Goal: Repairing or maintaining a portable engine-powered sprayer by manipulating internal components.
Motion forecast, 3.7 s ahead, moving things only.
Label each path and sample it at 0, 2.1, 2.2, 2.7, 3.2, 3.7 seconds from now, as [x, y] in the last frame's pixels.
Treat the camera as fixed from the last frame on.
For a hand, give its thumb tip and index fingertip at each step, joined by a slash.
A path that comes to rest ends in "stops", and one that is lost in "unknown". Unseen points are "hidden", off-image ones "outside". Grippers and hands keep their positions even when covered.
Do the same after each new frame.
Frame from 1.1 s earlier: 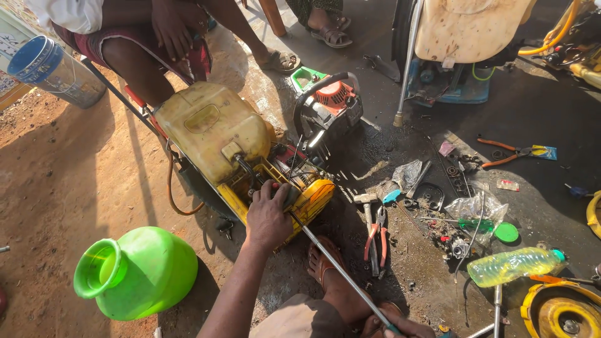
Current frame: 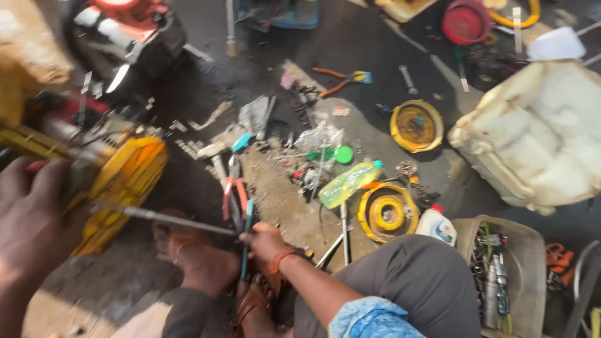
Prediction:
yellow engine-powered backpack sprayer: [42, 131] outside outside outside outside outside
long T-handle socket wrench with teal grip: [178, 222] [233, 265] stops
left hand: [94, 203]/[70, 163] [131, 220]/[114, 145] [126, 225]/[116, 150] [132, 232]/[105, 161] [132, 233]/[108, 162] [135, 221]/[111, 161]
right hand: [243, 236]/[247, 237] [340, 187]/[335, 176] [273, 219]/[269, 209] [168, 208]/[144, 197] [172, 205]/[150, 198] [148, 208]/[150, 203]

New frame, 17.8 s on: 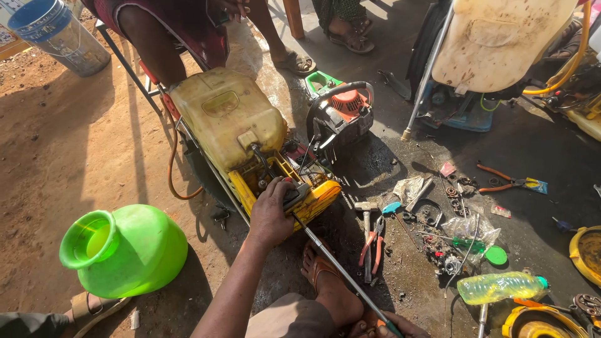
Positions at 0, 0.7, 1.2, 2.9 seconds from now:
yellow engine-powered backpack sprayer: [247, 147] [248, 154] [248, 164] [256, 193]
long T-handle socket wrench with teal grip: [349, 280] [355, 274] [403, 219] [411, 232]
left hand: [290, 216]/[291, 187] [292, 220]/[288, 182] [311, 245]/[294, 205] [291, 318]/[286, 286]
right hand: [381, 324]/[382, 312] [393, 314]/[383, 305] [426, 257]/[420, 249] [371, 265]/[377, 254]

